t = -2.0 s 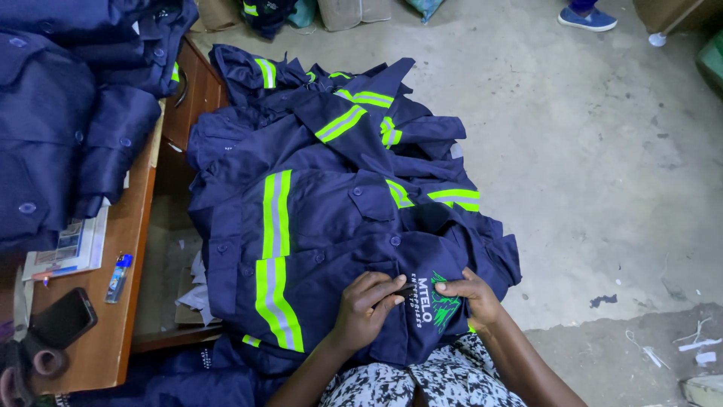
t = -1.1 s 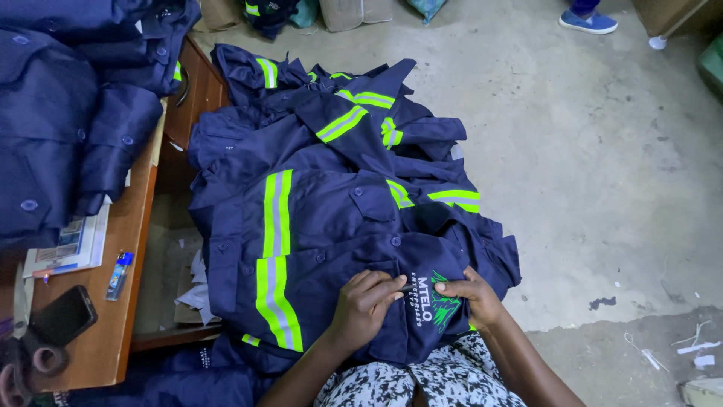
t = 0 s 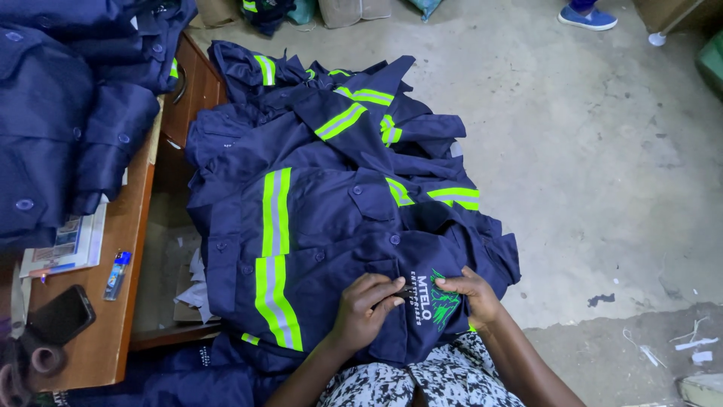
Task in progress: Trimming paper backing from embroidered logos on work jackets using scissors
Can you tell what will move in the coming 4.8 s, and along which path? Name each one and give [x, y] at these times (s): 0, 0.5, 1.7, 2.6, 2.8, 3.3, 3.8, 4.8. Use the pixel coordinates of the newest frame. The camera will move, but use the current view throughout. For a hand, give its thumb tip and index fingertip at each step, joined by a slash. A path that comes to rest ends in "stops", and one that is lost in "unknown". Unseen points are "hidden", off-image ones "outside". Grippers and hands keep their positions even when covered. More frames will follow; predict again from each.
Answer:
small thread snips: [402, 293] [403, 292] [400, 301] [403, 297] [386, 296] [394, 297] [402, 297] [404, 298]
left hand: [402, 301]/[402, 282] [399, 297]/[406, 283] [398, 308]/[405, 289] [400, 305]/[402, 286] [395, 309]/[399, 285] [421, 330]/[432, 304] [401, 306]/[406, 284] [403, 304]/[406, 288]
right hand: [443, 283]/[439, 276] [443, 285]/[432, 276] [446, 281]/[446, 277] [449, 294]/[450, 284] [445, 323]/[425, 304] [442, 270]/[435, 260] [438, 278]/[427, 269] [436, 279]/[427, 272]

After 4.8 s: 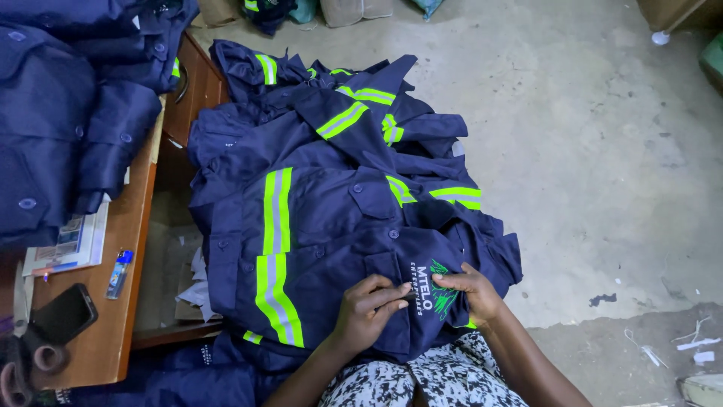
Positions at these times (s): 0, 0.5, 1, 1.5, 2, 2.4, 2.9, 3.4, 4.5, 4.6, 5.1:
left hand: [405, 303]/[408, 287] [405, 302]/[407, 284] [404, 297]/[409, 288] [402, 314]/[409, 292] [406, 311]/[410, 293] [405, 305]/[412, 293] [402, 317]/[407, 296] stops

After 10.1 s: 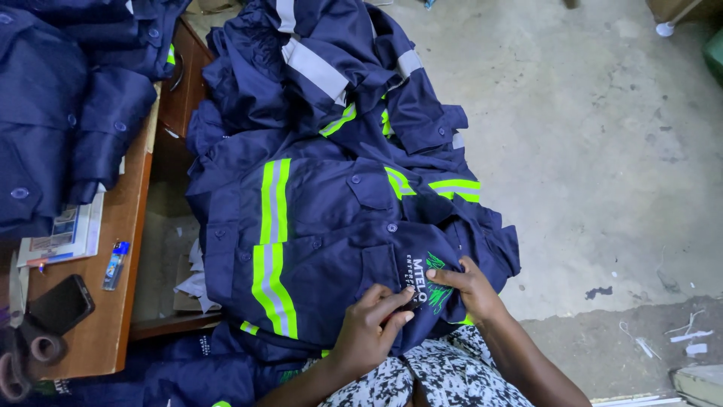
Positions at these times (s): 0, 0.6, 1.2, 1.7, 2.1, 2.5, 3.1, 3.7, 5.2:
small thread snips: [408, 305] [410, 303] [416, 306] [420, 309] [414, 308] [406, 320] [410, 309] [412, 315] [418, 308]
left hand: [408, 316]/[411, 293] [404, 307]/[410, 297] [399, 335]/[417, 333] [410, 325]/[419, 297] [408, 319]/[417, 295] [418, 327]/[417, 298] [418, 319]/[415, 294] [417, 326]/[418, 300] [420, 319]/[421, 298]
right hand: [432, 276]/[429, 269] [433, 279]/[425, 274] [445, 264]/[442, 274] [434, 277]/[424, 270] [436, 270]/[425, 271] [435, 270]/[424, 272] [436, 270]/[428, 276] [434, 270]/[422, 271] [439, 266]/[431, 273]

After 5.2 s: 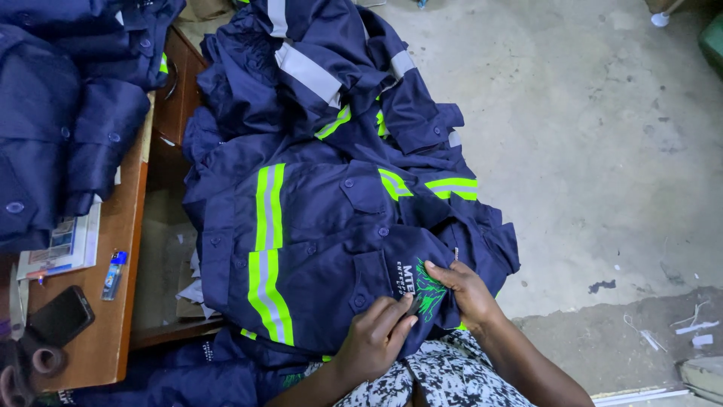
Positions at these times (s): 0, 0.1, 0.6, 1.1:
left hand: [412, 321]/[411, 300] [412, 321]/[414, 300] [413, 327]/[411, 303] [399, 311]/[406, 285]

